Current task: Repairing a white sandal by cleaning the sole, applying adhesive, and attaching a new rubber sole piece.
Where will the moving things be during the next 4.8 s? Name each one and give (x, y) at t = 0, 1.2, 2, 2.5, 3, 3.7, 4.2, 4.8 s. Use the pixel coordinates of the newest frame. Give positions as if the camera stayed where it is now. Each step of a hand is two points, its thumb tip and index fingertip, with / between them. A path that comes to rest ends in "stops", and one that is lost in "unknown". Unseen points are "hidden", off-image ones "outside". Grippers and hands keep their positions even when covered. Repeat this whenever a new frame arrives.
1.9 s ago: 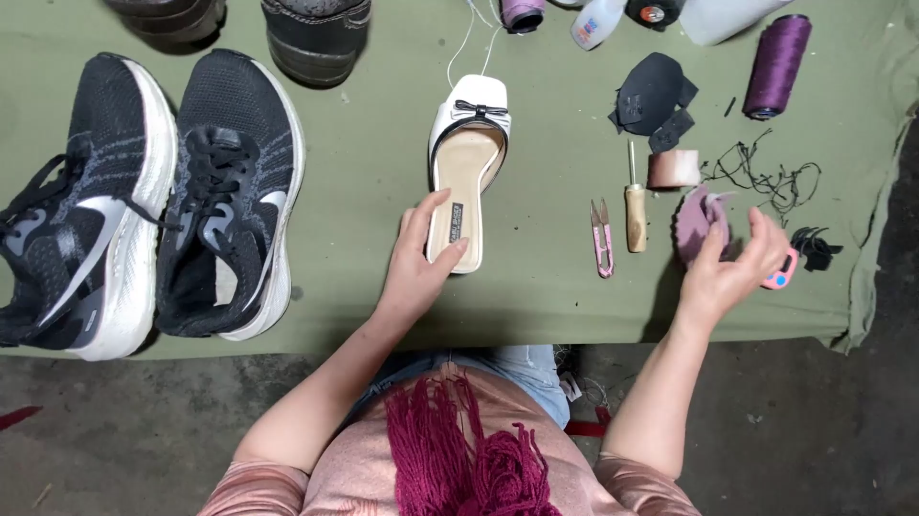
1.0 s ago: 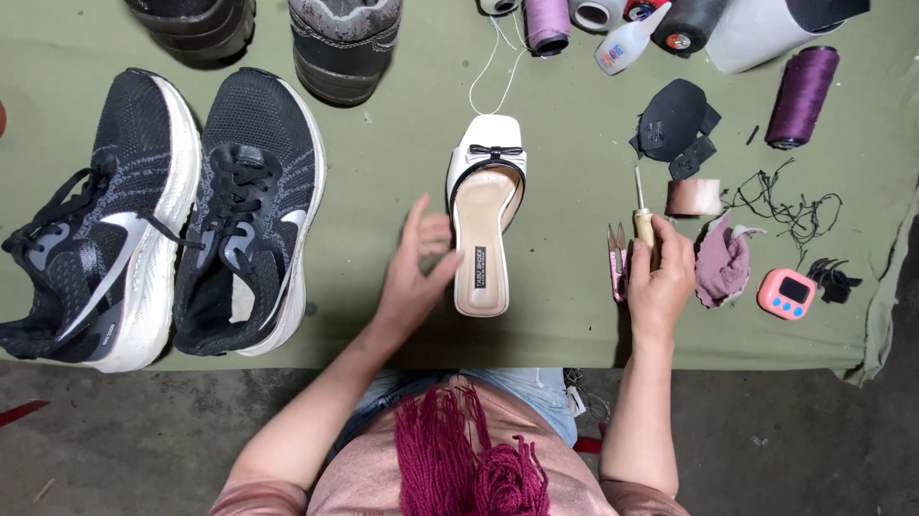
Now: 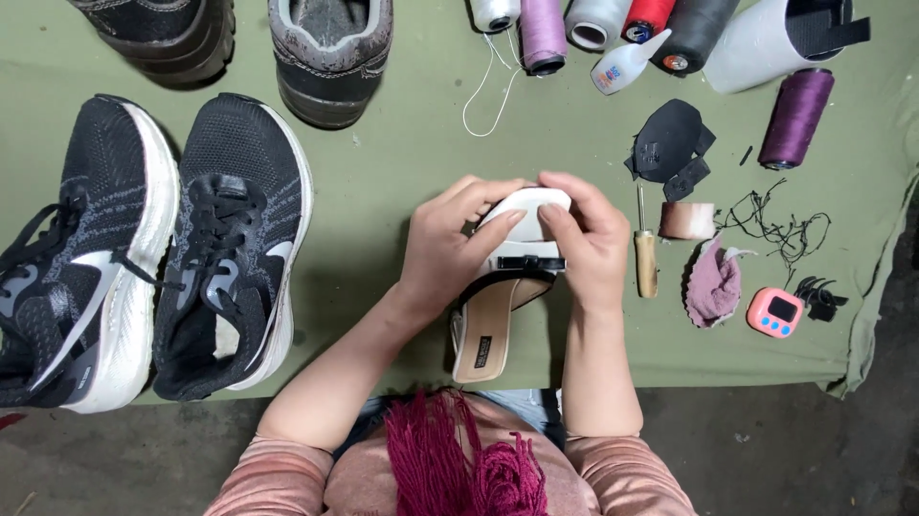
white heeled sandal: (503, 280) (508, 354) (494, 355) (498, 318) (506, 317) (472, 292) (470, 276) (467, 286)
black rubber sole piece: hidden (522, 321) (516, 325) (530, 286) (540, 291) (500, 259) (496, 234) (499, 243)
left hand: (523, 211)/(526, 180) (518, 345)/(513, 306) (494, 346)/(507, 311) (544, 354)/(517, 227) (542, 362)/(539, 235) (481, 291)/(501, 181) (477, 269)/(500, 164) (492, 297)/(487, 183)
right hand: (540, 212)/(547, 180) (529, 338)/(534, 302) (520, 342)/(534, 314) (564, 308)/(548, 269) (552, 305)/(551, 237) (525, 284)/(539, 216) (475, 276)/(516, 200) (496, 289)/(509, 271)

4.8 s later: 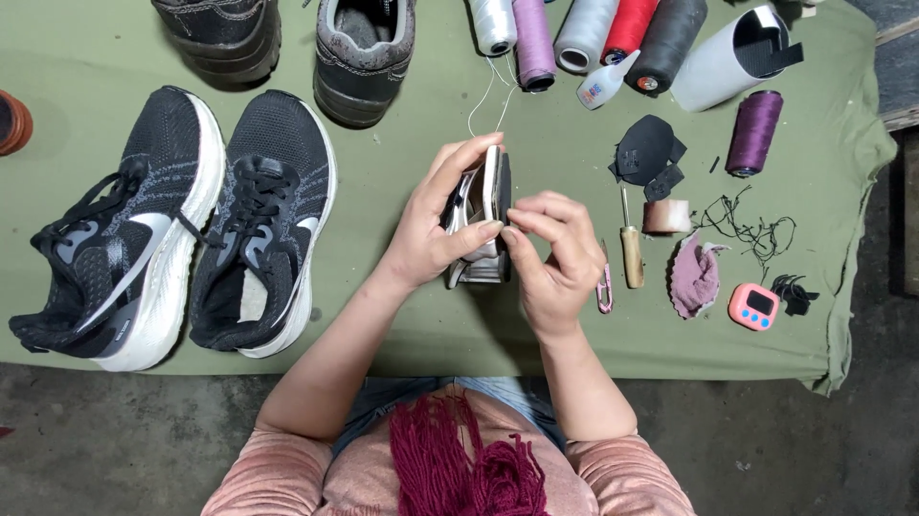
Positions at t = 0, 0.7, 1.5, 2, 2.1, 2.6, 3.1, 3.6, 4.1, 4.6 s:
white heeled sandal: (481, 215) (477, 219) (480, 219) (471, 226) (467, 241) (449, 301) (461, 296) (469, 289) (479, 294) (476, 291)
black rubber sole piece: (505, 186) (500, 191) (504, 197) (492, 209) (488, 231) (450, 285) (462, 280) (475, 281) (500, 281) (495, 271)
left hand: (500, 231)/(496, 138) (502, 243)/(485, 141) (506, 252)/(490, 146) (491, 261)/(478, 155) (473, 291)/(478, 185) (418, 249)/(452, 239) (437, 263)/(466, 230) (453, 257)/(481, 230) (492, 259)/(515, 233) (489, 255)/(503, 223)
right hand: (503, 228)/(514, 212) (509, 224)/(511, 225) (518, 221)/(516, 227) (505, 230)/(502, 225) (508, 249)/(487, 247) (450, 244)/(435, 233) (469, 233)/(459, 237) (488, 236)/(469, 227) (525, 268)/(513, 257) (538, 247)/(518, 280)

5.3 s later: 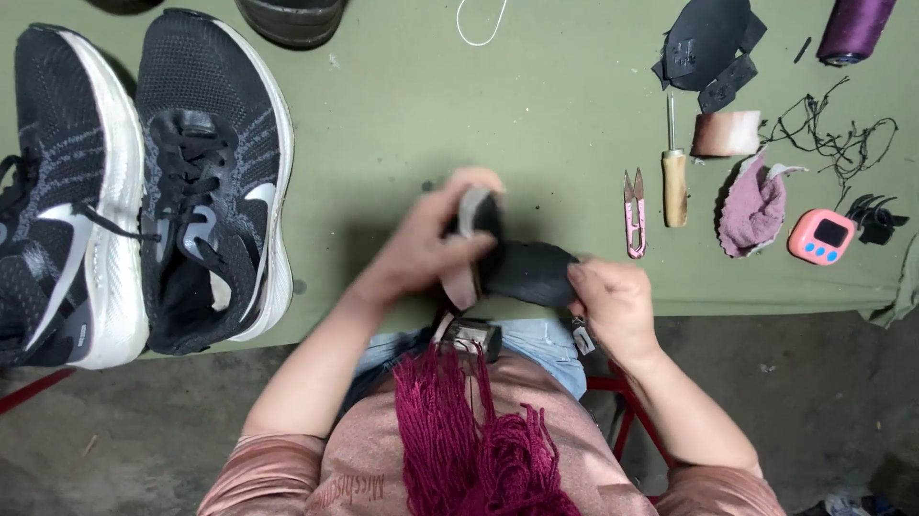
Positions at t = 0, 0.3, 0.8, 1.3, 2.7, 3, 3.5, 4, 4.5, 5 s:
white heeled sandal: (467, 269) (464, 270) (451, 259) (442, 263) (445, 253) (457, 244) (454, 243) (479, 229) stops
black rubber sole piece: (531, 272) (541, 293) (590, 226) (699, 64) (654, 73) stops
pink thread snips: (635, 215) (635, 215) (635, 215) (635, 215) (635, 215) (641, 203) (599, 217) (559, 221) (535, 244) (537, 242)
left hand: (491, 244)/(494, 201) (480, 243)/(486, 199) (431, 196)/(467, 157) (425, 191)/(453, 162) (424, 198)/(426, 151) (431, 132)/(460, 135) (439, 258)/(398, 193) (482, 229)/(461, 163) stops
right hand: (571, 266)/(573, 306) (585, 293)/(588, 337) (645, 227)/(657, 212) (756, 101)/(739, 84) (615, 221)/(636, 200) (628, 220)/(648, 198) (605, 208)/(603, 190) (546, 235)/(555, 217) (524, 256)/(532, 225) (561, 233)/(569, 210)

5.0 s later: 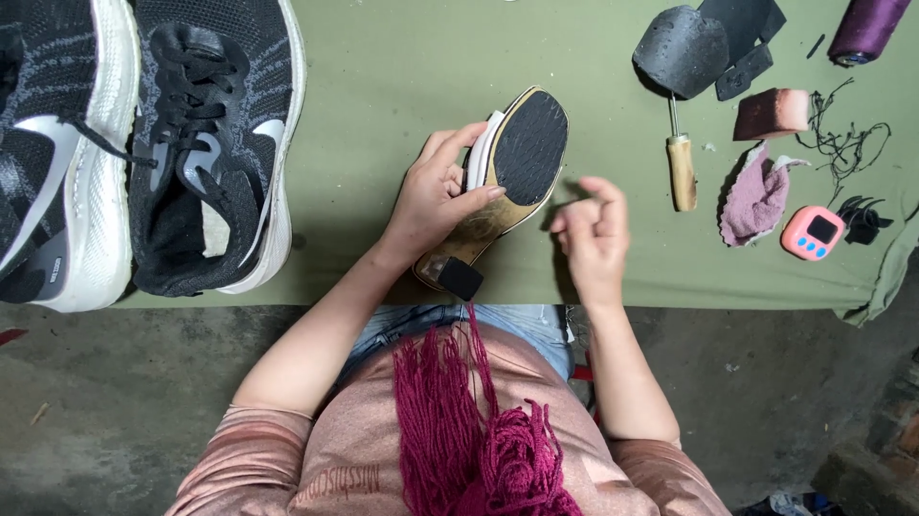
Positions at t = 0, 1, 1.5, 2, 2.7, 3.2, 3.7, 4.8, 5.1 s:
white heeled sandal: (497, 192) (498, 191) (503, 183) (502, 157) (506, 152) (506, 149) (503, 149) (512, 155) (485, 159)
pink thread snips: (551, 215) (558, 211) (569, 203) (579, 195) (595, 186) (576, 174) (524, 172) (631, 174) (636, 182)
left hand: (499, 191)/(483, 126) (497, 190)/(482, 129) (496, 180)/(481, 122) (474, 171)/(462, 115) (465, 235)/(482, 209) (471, 236)/(472, 193) (475, 239)/(469, 186) (456, 248)/(460, 214) (427, 226)/(446, 224)
right hand: (575, 207)/(585, 184) (530, 197)/(533, 191) (569, 182)/(564, 187) (560, 191)/(561, 189) (630, 154)/(594, 165) (547, 159)/(554, 152) (542, 168)/(540, 162) (617, 172)/(647, 143) (676, 170)/(686, 153)

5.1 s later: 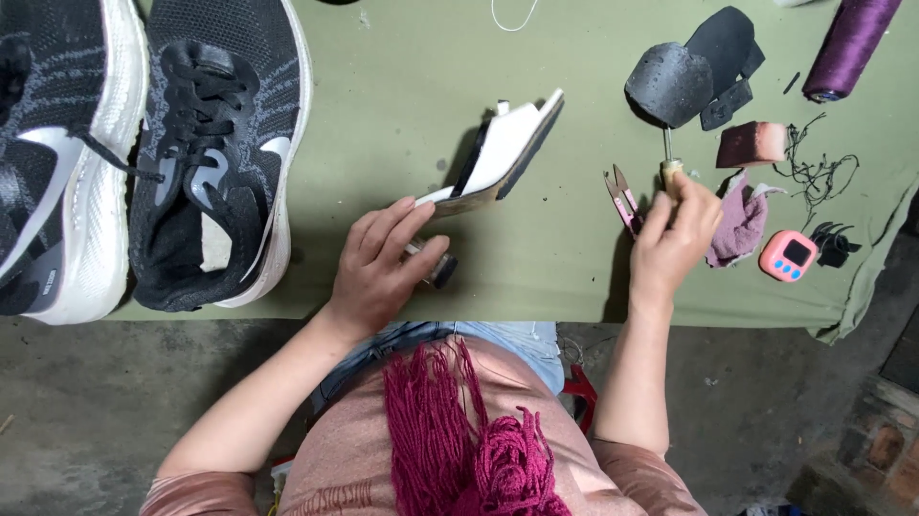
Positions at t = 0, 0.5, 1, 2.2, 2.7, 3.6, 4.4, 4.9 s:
white heeled sandal: (485, 179) (498, 187) (495, 187) (480, 170) (495, 177) (548, 154) (548, 154) (524, 184)
small glue bottle: hidden hidden hidden hidden outside (566, 235) (568, 199) (583, 197)
glue bottle cap: hidden hidden hidden hidden hidden (594, 180) (450, 130) (460, 201)
left hand: (428, 242)/(446, 240) (456, 272)/(476, 261) (453, 274)/(476, 261) (467, 275)/(457, 238) (470, 286)/(459, 247) (588, 204)/(615, 151) (458, 122)/(470, 109) (498, 221)/(474, 207)
right hand: (664, 193)/(674, 177) (503, 193)/(542, 164) (555, 187)/(546, 178) (575, 182)/(563, 193) (649, 87)/(655, 77) (561, 240)/(558, 208) (563, 207)/(569, 176) (587, 196)/(591, 175)

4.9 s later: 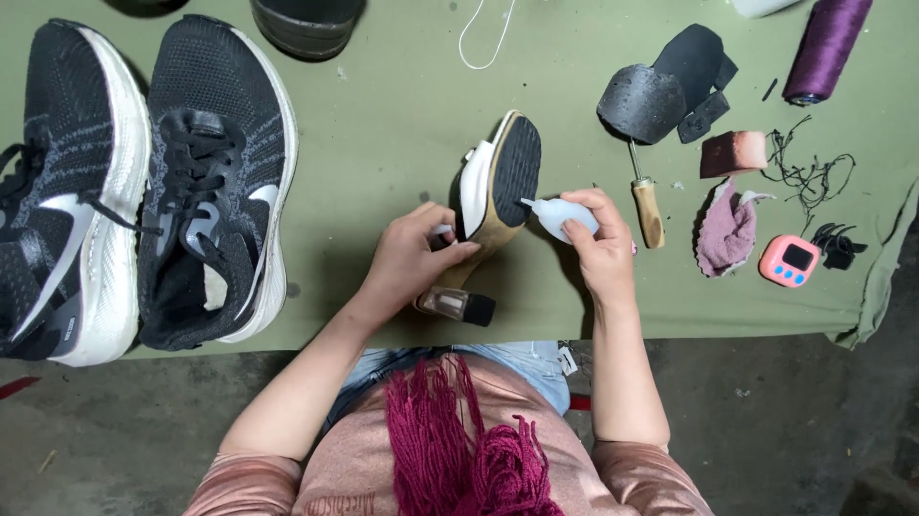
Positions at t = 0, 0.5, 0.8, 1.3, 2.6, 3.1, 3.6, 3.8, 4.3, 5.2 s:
white heeled sandal: (485, 215) (472, 213) (472, 219) (475, 224) (458, 209) (461, 214) (463, 217) (447, 211) stops
small glue bottle: (563, 218) (542, 206) (553, 191) (573, 169) (538, 227) (538, 205) (568, 199) (544, 224) (522, 232) (501, 247)
glue bottle cap: (441, 231) (412, 231) (410, 234) (409, 239) (397, 229) (400, 233) (411, 236) (383, 229) (383, 231) (449, 228)
left hand: (479, 247)/(455, 235) (451, 243)/(441, 231) (450, 247)/(440, 233) (450, 250)/(439, 237) (437, 241)/(427, 228) (444, 246)/(434, 233) (440, 243)/(434, 227) (377, 207)/(398, 199) (392, 239)/(386, 224) (468, 241)/(469, 227)
right hand: (566, 217)/(569, 197) (540, 206)/(543, 183) (553, 189)/(557, 167) (573, 168)/(580, 148) (533, 232)/(539, 208) (533, 207)/(541, 183) (572, 211)/(576, 171) (558, 230)/(550, 194) (530, 236)/(523, 206) (491, 253)/(498, 220)

